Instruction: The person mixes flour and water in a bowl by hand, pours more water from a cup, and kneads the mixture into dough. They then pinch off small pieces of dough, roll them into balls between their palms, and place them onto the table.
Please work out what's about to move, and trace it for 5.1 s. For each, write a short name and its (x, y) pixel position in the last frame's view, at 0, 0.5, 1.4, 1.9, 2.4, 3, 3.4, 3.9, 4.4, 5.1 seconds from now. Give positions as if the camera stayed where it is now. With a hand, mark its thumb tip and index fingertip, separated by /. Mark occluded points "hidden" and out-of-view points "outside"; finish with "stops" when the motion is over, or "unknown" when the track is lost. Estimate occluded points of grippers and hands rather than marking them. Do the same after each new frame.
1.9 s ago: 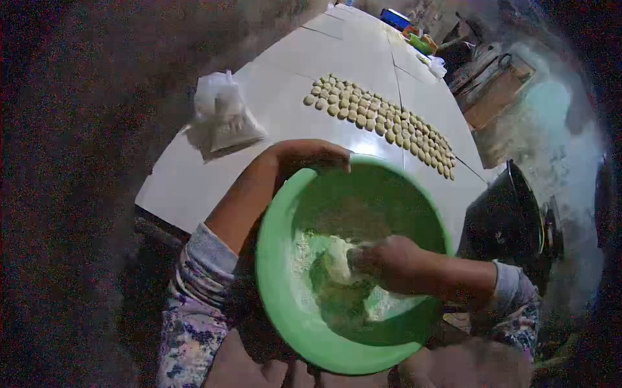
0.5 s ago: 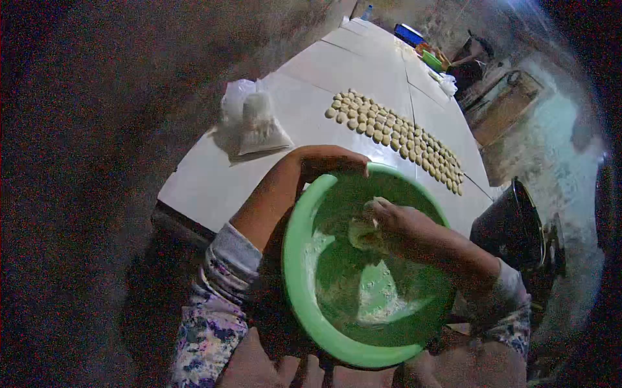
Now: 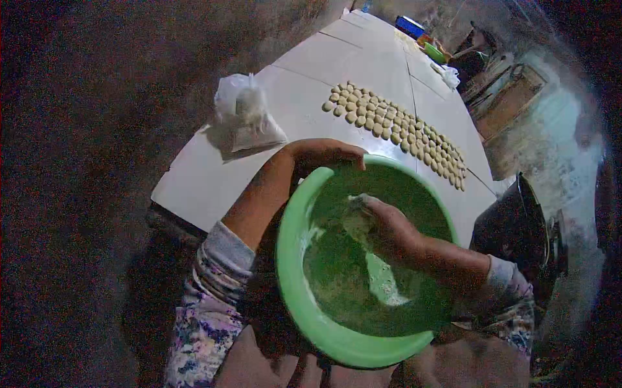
large green plastic bowl: (367, 261) (370, 261) (375, 266) (373, 263) (371, 265) (378, 269) (373, 269) (379, 265) (386, 258) (383, 256)
lump of pale dough: (359, 223) (361, 246) (353, 229) (357, 270) (358, 226) (395, 239) (335, 244) (365, 226) (357, 274) (365, 267)
left hand: (353, 163)/(367, 157) (348, 170)/(364, 165) (358, 178)/(374, 166) (349, 170)/(366, 165) (342, 172)/(362, 159) (377, 180)/(392, 166) (364, 181)/(376, 182) (374, 176)/(384, 173) (379, 174)/(388, 168) (364, 170)/(377, 169)
right hand: (364, 193)/(342, 203) (382, 257)/(370, 243) (359, 214)/(356, 209) (374, 283)/(371, 280) (351, 224)/(355, 201) (396, 209)/(385, 219) (340, 261)/(327, 246) (368, 223)/(359, 205) (372, 294)/(349, 283) (364, 269)/(346, 247)

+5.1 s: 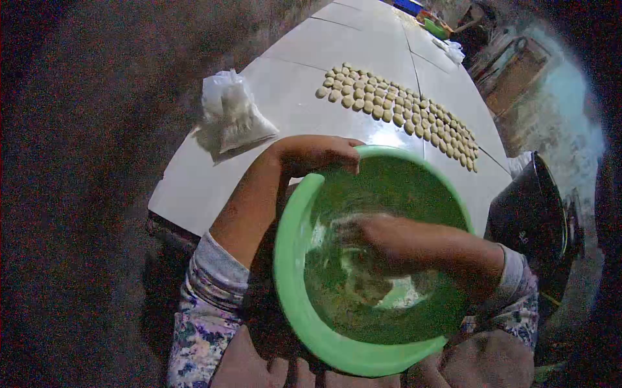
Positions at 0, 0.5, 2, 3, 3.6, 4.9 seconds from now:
large green plastic bowl: (374, 260) (376, 260) (381, 268) (371, 269) (361, 270) (367, 267)
lump of pale dough: (363, 267) (356, 292) (386, 305) (367, 311) (334, 298) (366, 297)
left hand: (348, 163)/(365, 160) (337, 165)/(352, 164) (326, 141)/(364, 157) (335, 171)/(358, 164) (350, 175)/(370, 169) (360, 162)/(362, 176)
right hand: (361, 270)/(342, 245) (379, 288)/(352, 266) (408, 307)/(387, 279) (405, 324)/(372, 302) (341, 293)/(327, 269) (386, 313)/(366, 291)

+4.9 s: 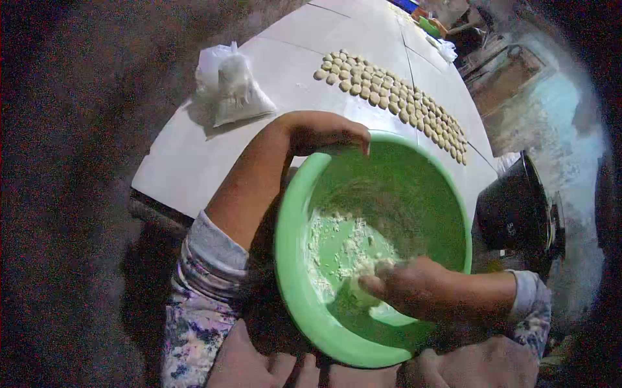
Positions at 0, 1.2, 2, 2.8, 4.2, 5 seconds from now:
large green plastic bowl: (373, 248) (371, 245) (379, 245) (385, 240) (383, 238) (382, 211)
lump of pale dough: (368, 281) (326, 214) (359, 266) (358, 256) (373, 205) (405, 248)
left hand: (369, 141)/(368, 155) (362, 136)/(364, 145) (370, 136)/(370, 150) (365, 137)/(364, 147) (361, 141)/(365, 145) (366, 141)/(361, 133)
right hand: (389, 297)/(369, 275) (331, 216)/(337, 199) (366, 264)/(362, 241) (366, 266)/(342, 250) (381, 185)/(367, 185) (420, 187)/(419, 179)

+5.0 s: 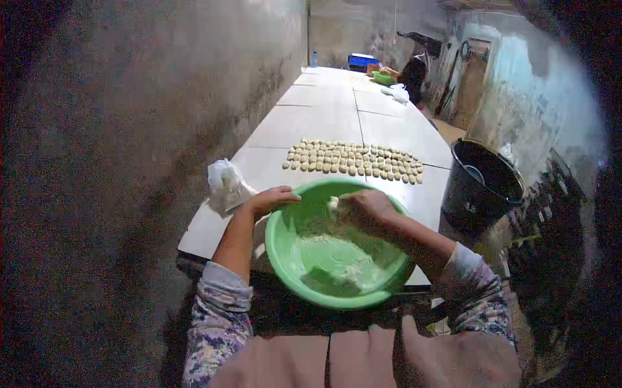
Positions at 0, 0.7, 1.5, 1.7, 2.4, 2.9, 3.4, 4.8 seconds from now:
left hand: (298, 197)/(300, 194) (322, 251)/(318, 228) (351, 219)/(347, 202) (363, 223)/(354, 204) (357, 211)/(362, 208) (362, 223)/(361, 220) (348, 216)/(353, 207) (362, 223)/(357, 210)
right hand: (342, 211)/(344, 207) (364, 228)/(351, 218) (377, 216)/(358, 201) (374, 220)/(355, 207) (384, 183)/(359, 211) (380, 225)/(352, 199) (373, 217)/(351, 185) (371, 213)/(356, 191)

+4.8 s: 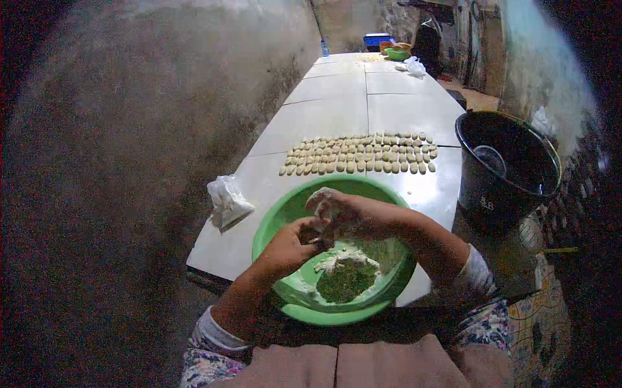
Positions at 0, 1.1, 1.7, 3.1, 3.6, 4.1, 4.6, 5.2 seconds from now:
left hand: (325, 238)/(324, 222) (330, 252)/(329, 249) (324, 250)/(311, 250) (317, 231)/(320, 218) (307, 224)/(309, 224) (315, 224)/(314, 215) (303, 237)/(299, 240) (310, 233)/(313, 217)
right hand: (327, 230)/(310, 205) (331, 227)/(303, 208) (339, 238)/(324, 227) (329, 223)/(331, 211) (335, 222)/(330, 214) (324, 226)/(322, 224) (330, 210)/(324, 199) (315, 219)/(312, 223)

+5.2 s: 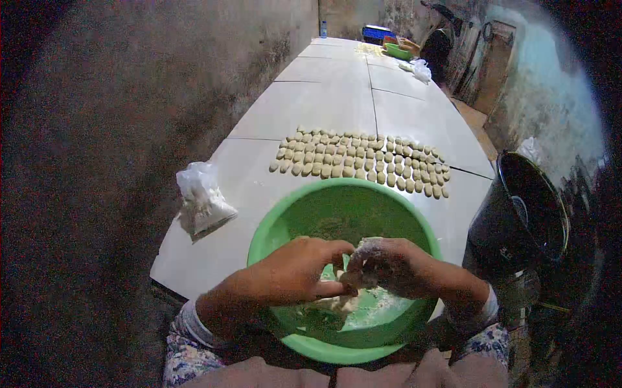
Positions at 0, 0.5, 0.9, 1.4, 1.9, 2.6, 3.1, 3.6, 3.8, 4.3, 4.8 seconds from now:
left hand: (346, 285)/(345, 259) (345, 277)/(338, 271) (341, 286)/(353, 274) (348, 287)/(349, 273) (345, 282)/(347, 275) (328, 296)/(319, 289) (344, 277)/(336, 268) (342, 255)/(335, 250) (342, 253)/(336, 250) (344, 254)/(335, 251) (343, 270)/(341, 249)
right hand: (361, 273)/(348, 272) (361, 279)/(346, 262) (361, 282)/(349, 265) (363, 281)/(355, 268) (359, 283)/(355, 262) (375, 237)/(371, 222) (370, 251)/(368, 243) (370, 258)/(362, 249) (368, 254)/(376, 256) (368, 231)/(350, 245) (360, 267)/(352, 244)

